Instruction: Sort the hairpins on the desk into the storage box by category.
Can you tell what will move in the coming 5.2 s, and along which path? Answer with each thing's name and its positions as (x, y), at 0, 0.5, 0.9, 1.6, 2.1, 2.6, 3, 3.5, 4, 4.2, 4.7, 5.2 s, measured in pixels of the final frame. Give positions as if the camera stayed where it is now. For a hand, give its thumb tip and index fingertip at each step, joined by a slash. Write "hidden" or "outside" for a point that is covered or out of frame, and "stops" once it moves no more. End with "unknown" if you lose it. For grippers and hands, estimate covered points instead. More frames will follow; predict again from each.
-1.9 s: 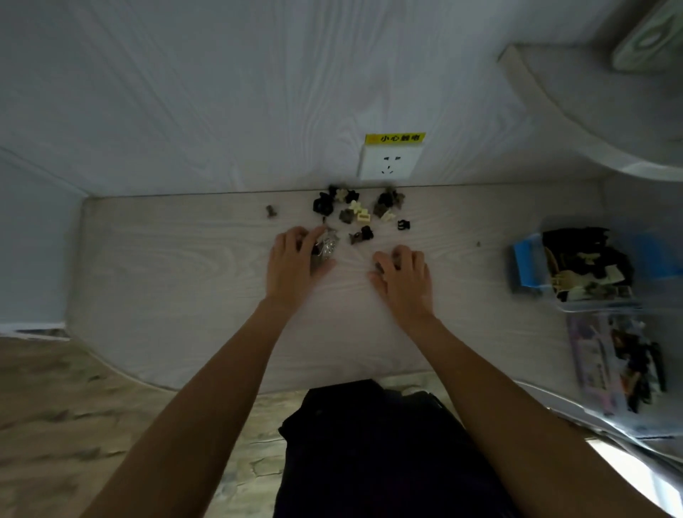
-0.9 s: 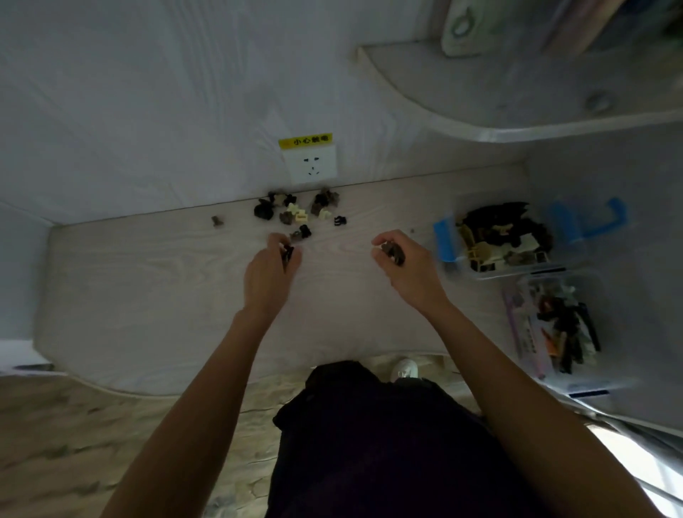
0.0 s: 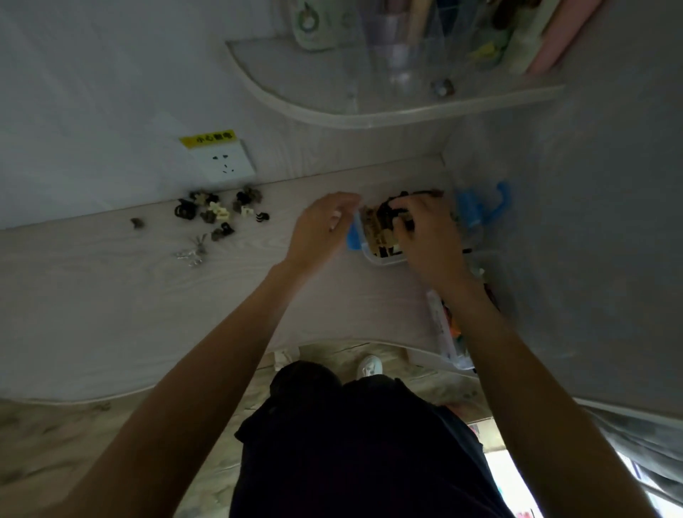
silver metal claw clip: (193, 254) (193, 254) (203, 251) (203, 251) (208, 232) (388, 205) hidden hidden hidden hidden hidden hidden
bunch of dark mini claw clips: (248, 199) (248, 199) (234, 221) (243, 231) (282, 223) (456, 215) (445, 206) hidden hidden hidden hidden hidden
bunch of black and cream mini claw clips: (197, 206) (197, 206) (197, 206) (197, 206) (197, 206) (197, 206) (197, 206) (197, 206) (197, 206) (197, 207) (221, 227) (225, 234)
left hand: (347, 208)/(360, 198) (202, 264)/(145, 225) (183, 252)/(142, 209) (191, 259)/(187, 239) (213, 232)/(202, 217) (397, 213)/(394, 190) (375, 214)/(378, 210) (374, 214)/(381, 199) (204, 246)/(171, 211) (200, 242)/(175, 190) (216, 247)/(213, 208) (215, 254)/(217, 198)
right hand: (400, 214)/(396, 202) (252, 239)/(246, 195) (216, 251)/(225, 203) (232, 234)/(229, 225) (258, 224)/(258, 216) (437, 218)/(443, 204) (440, 209)/(438, 190) (424, 210)/(418, 195) (233, 287)/(246, 234) (213, 258)/(228, 214) (208, 249)/(223, 201) (230, 245)/(238, 224)

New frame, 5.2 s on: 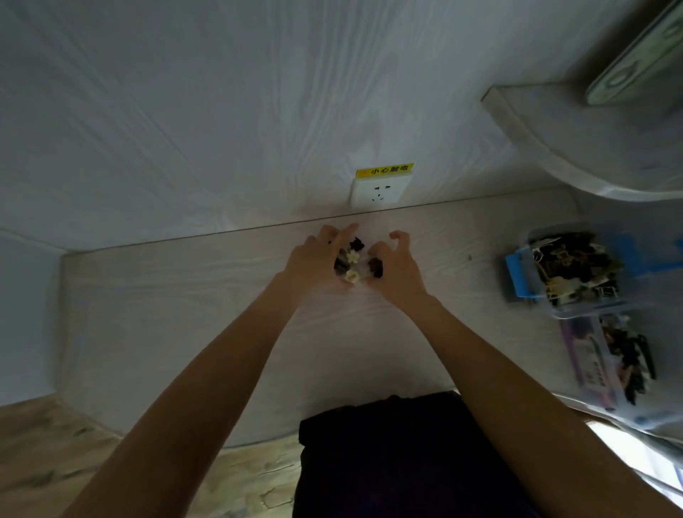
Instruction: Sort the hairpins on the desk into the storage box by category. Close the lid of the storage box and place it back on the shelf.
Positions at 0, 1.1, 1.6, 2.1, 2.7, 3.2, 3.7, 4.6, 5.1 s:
bunch of black and cream mini claw clips: (355, 263) (352, 306) (538, 277) (602, 268) hidden hidden hidden hidden hidden
thin silver hairpin: (383, 266) (383, 266) (383, 266) (383, 266) (383, 266) (383, 266) (383, 266) outside hidden
left hand: (354, 287)/(354, 224) (361, 320)/(351, 293) (563, 300)/(553, 267) (600, 284)/(602, 248) (577, 302)/(573, 283) (589, 289)/(581, 291) (370, 306)/(347, 283) (580, 318)/(576, 281) (589, 306)/(567, 288)
right hand: (367, 276)/(372, 253) (365, 310)/(360, 295) (565, 286)/(558, 281) (631, 278)/(622, 251) (629, 275)/(615, 258) (631, 281)/(609, 267) (426, 311)/(411, 286) (662, 374)/(662, 370) (610, 287)/(616, 266)

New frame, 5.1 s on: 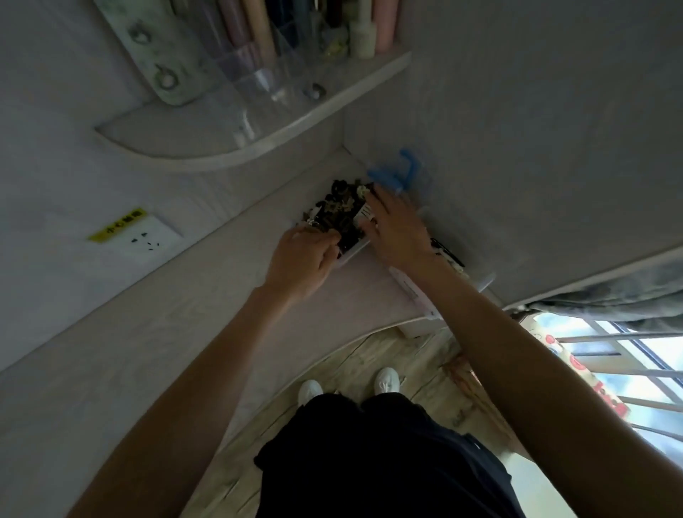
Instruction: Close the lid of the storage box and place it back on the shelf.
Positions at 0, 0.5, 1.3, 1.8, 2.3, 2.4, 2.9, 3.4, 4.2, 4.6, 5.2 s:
clear lid with blue handle: (407, 170) (407, 170) (349, 186) (339, 212) stops
clear lid with bear sticker: (464, 251) (464, 251) (464, 251) (464, 251) hidden hidden hidden (473, 243) (444, 245) (443, 262) (435, 271)
left hand: (335, 244)/(338, 235) (341, 254)/(312, 212) (290, 246)/(263, 220) (300, 235)/(271, 216) (308, 237)/(266, 228) (306, 236)/(287, 240) (290, 230)/(273, 240) (402, 274)/(402, 247) (385, 264)/(378, 242) (389, 260)/(385, 248) (395, 275)/(364, 253)
right hand: (361, 218)/(369, 196) (353, 192)/(349, 189) (335, 237)/(327, 223) (354, 218)/(366, 197) (380, 193)/(391, 183) (377, 195)/(392, 181) (380, 196)/(387, 183) (486, 251)/(494, 218) (458, 275)/(452, 264) (432, 308)/(423, 294) (468, 301)/(479, 297)

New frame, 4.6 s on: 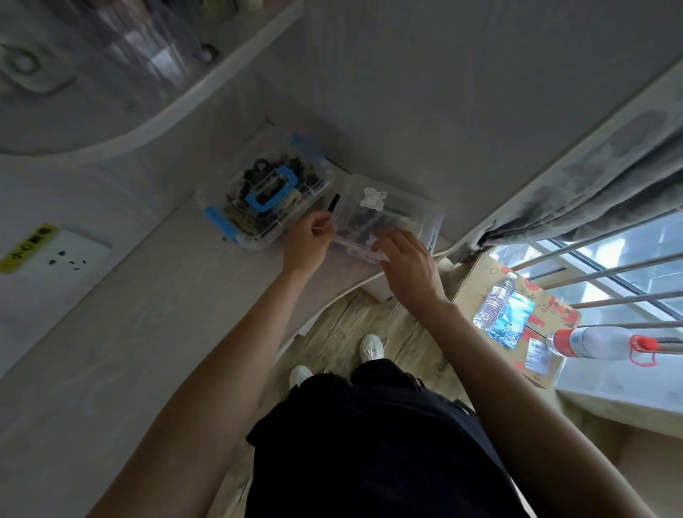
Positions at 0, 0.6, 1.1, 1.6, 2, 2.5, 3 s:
clear storage box with blue latches: (269, 199) (269, 199) (269, 199) (269, 199) (269, 199) (269, 199) (277, 174)
clear storage box with black latches: (382, 228) (384, 239) (385, 238) (380, 229) (274, 186) (265, 174) (257, 136)
clear lid with bear sticker: (388, 215) (384, 226) (385, 226) (378, 215) (260, 163) (250, 155) (242, 117)
left hand: (335, 223)/(330, 213) (344, 238)/(311, 223) (342, 238)/(335, 219) (330, 238)/(321, 219) (239, 211)/(214, 192) (219, 239)/(196, 227) (247, 198)/(225, 197)
right hand: (386, 261)/(375, 249) (418, 247)/(429, 241) (426, 243)/(430, 226) (425, 233)/(439, 214) (316, 158)/(312, 120) (337, 158)/(332, 158) (315, 185)/(301, 151)

